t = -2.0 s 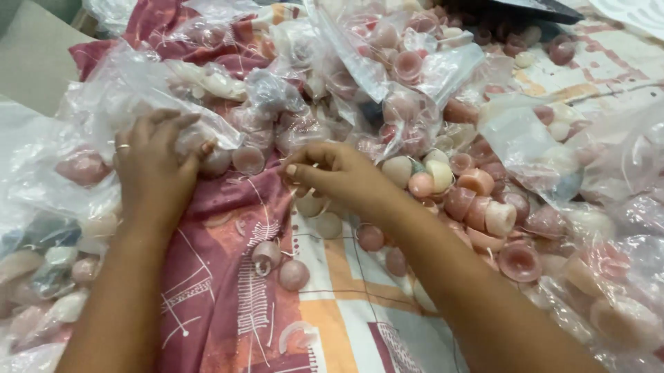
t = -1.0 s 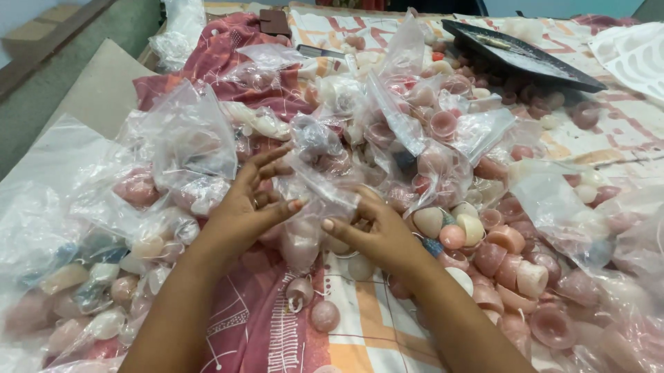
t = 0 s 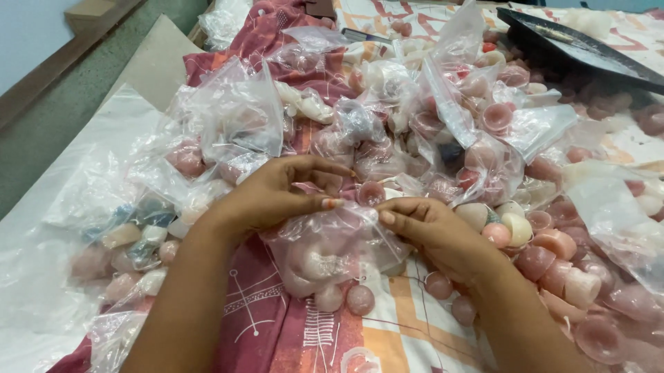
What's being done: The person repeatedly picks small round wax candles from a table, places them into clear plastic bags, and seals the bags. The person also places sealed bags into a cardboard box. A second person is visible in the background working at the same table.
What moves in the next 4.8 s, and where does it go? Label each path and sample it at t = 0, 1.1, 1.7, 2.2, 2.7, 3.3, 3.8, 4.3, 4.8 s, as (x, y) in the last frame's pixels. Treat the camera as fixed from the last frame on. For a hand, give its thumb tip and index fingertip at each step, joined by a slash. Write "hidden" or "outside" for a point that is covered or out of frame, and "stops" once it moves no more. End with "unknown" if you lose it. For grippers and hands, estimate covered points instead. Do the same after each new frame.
clear zip bag of pale pink and cream candles: (330, 247) (346, 241) (327, 204) (337, 210) (332, 209) (355, 208) (364, 206) (333, 180) (344, 209)
small cream wax candle: (378, 230) (378, 230) (378, 230) (390, 211) (407, 185) hidden hidden hidden hidden
left hand: (336, 206)/(347, 171) (364, 217)/(365, 194) (323, 159)/(317, 148) (327, 189)/(329, 178) (333, 195)/(339, 184) (370, 204)/(369, 173) (369, 205)/(378, 179) (316, 137)/(320, 115) (329, 166)/(324, 150)
right hand: (382, 219)/(369, 219) (390, 194)/(385, 212) (393, 196)/(396, 212) (389, 223)/(392, 207) (401, 195)/(422, 178) (378, 221)/(373, 204) (401, 188)/(391, 181) (398, 202)/(399, 189) (400, 195)/(399, 168)

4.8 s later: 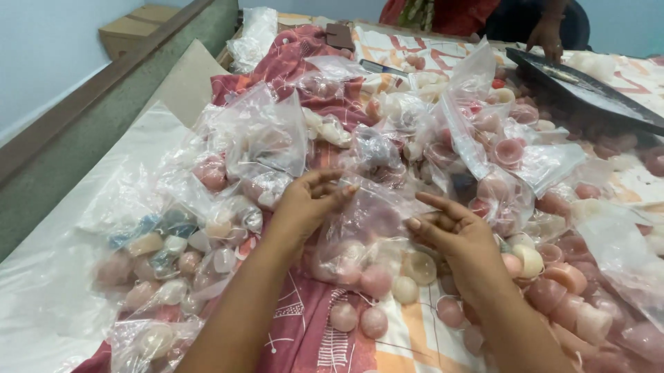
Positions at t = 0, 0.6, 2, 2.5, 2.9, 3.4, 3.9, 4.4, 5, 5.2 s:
left hand: (351, 193)/(345, 176) (345, 187)/(338, 196) (361, 196)/(360, 200) (365, 199)/(364, 203) (372, 206)/(369, 208) (375, 203)/(370, 204) (375, 209)/(359, 213) (373, 204)/(361, 210) (376, 204)/(359, 213) (377, 207)/(358, 214)
right hand: (418, 224)/(417, 198) (427, 218)/(420, 219) (415, 222)/(412, 227) (409, 222)/(403, 223) (402, 226)/(400, 228) (400, 225)/(399, 227) stops

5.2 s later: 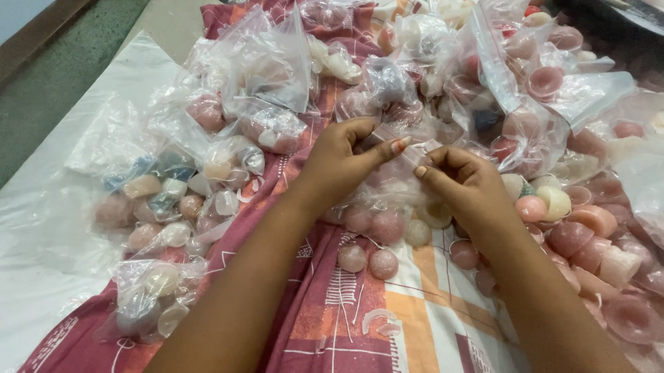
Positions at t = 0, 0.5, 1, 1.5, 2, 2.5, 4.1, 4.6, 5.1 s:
left hand: (403, 147)/(378, 157) (396, 141)/(388, 142) (390, 136)/(384, 141) (391, 135)/(383, 140) (391, 137)/(382, 143) (394, 139)/(385, 143) outside (657, 263)/outside (406, 157)/(402, 128)

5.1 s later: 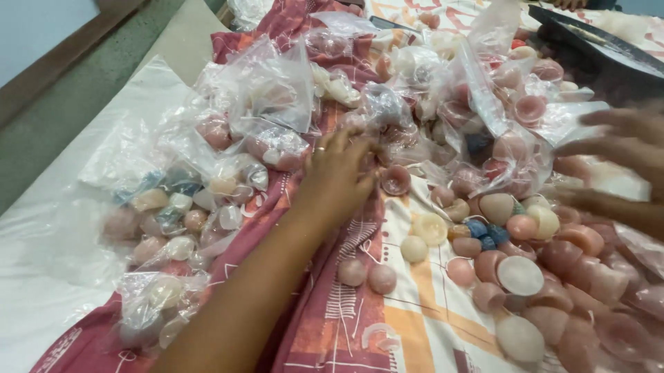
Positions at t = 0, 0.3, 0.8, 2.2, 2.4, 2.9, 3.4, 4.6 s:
clear zip bag of dark pink candles: (355, 128) (355, 128) (352, 130) (337, 195) (347, 186) (330, 185) (321, 171) (337, 194)
left hand: (383, 175)/(378, 149) (370, 182)/(359, 145) (373, 174)/(352, 127) (341, 172)/(342, 160) (336, 163)/(349, 158) (344, 166)/(357, 161) (304, 125)/(319, 145) (358, 171)/(357, 168)

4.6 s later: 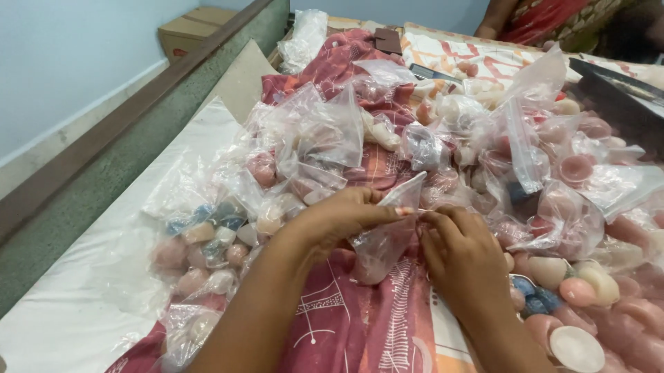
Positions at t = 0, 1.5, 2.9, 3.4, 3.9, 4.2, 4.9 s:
clear zip bag of dark pink candles: (386, 236) (389, 238) (388, 254) (363, 205) (388, 231) (385, 239) (414, 262)
left hand: (406, 214)/(402, 209) (399, 209)/(380, 224) (406, 210)/(408, 223) (367, 141)/(356, 156) (403, 216)/(395, 188) (384, 219)/(391, 219) (388, 259)/(424, 250)
right hand: (422, 236)/(425, 221) (422, 224)/(424, 210) (422, 228)/(422, 210) (422, 234)/(425, 226) (406, 241)/(404, 224) (403, 256)/(402, 235) (433, 282)/(422, 216)

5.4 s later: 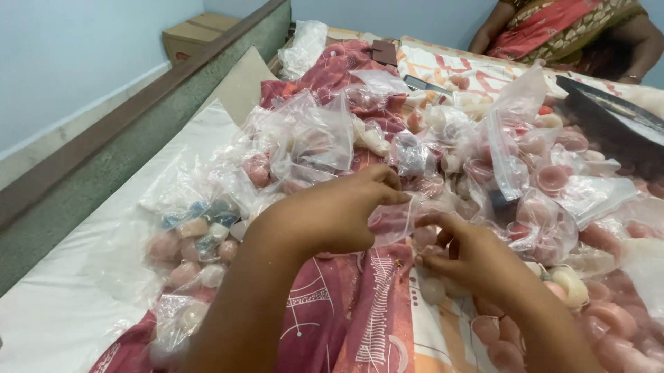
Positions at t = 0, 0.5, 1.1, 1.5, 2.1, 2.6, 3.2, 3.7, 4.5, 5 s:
clear zip bag of dark pink candles: (394, 221) (389, 229) (398, 229) (402, 234) (422, 224) (396, 233) (382, 252) stops
pink cup-shaped candle: (425, 236) (392, 220) hidden hidden hidden hidden hidden hidden hidden hidden
left hand: (361, 237)/(407, 200) (380, 233)/(404, 199) (380, 231)/(413, 200) (383, 234)/(418, 213) (409, 259)/(394, 238) (379, 208)/(410, 179) (366, 209)/(370, 167) (361, 197)/(367, 166) (372, 206)/(372, 179) (378, 204)/(377, 184)
right hand: (418, 260)/(420, 222) (416, 249)/(400, 207) (444, 221)/(438, 212) (431, 255)/(414, 221) (439, 217)/(455, 216) (461, 237)/(467, 229) (442, 224)/(443, 202) (450, 223)/(453, 198) (445, 224)/(449, 195) (439, 226)/(443, 198)

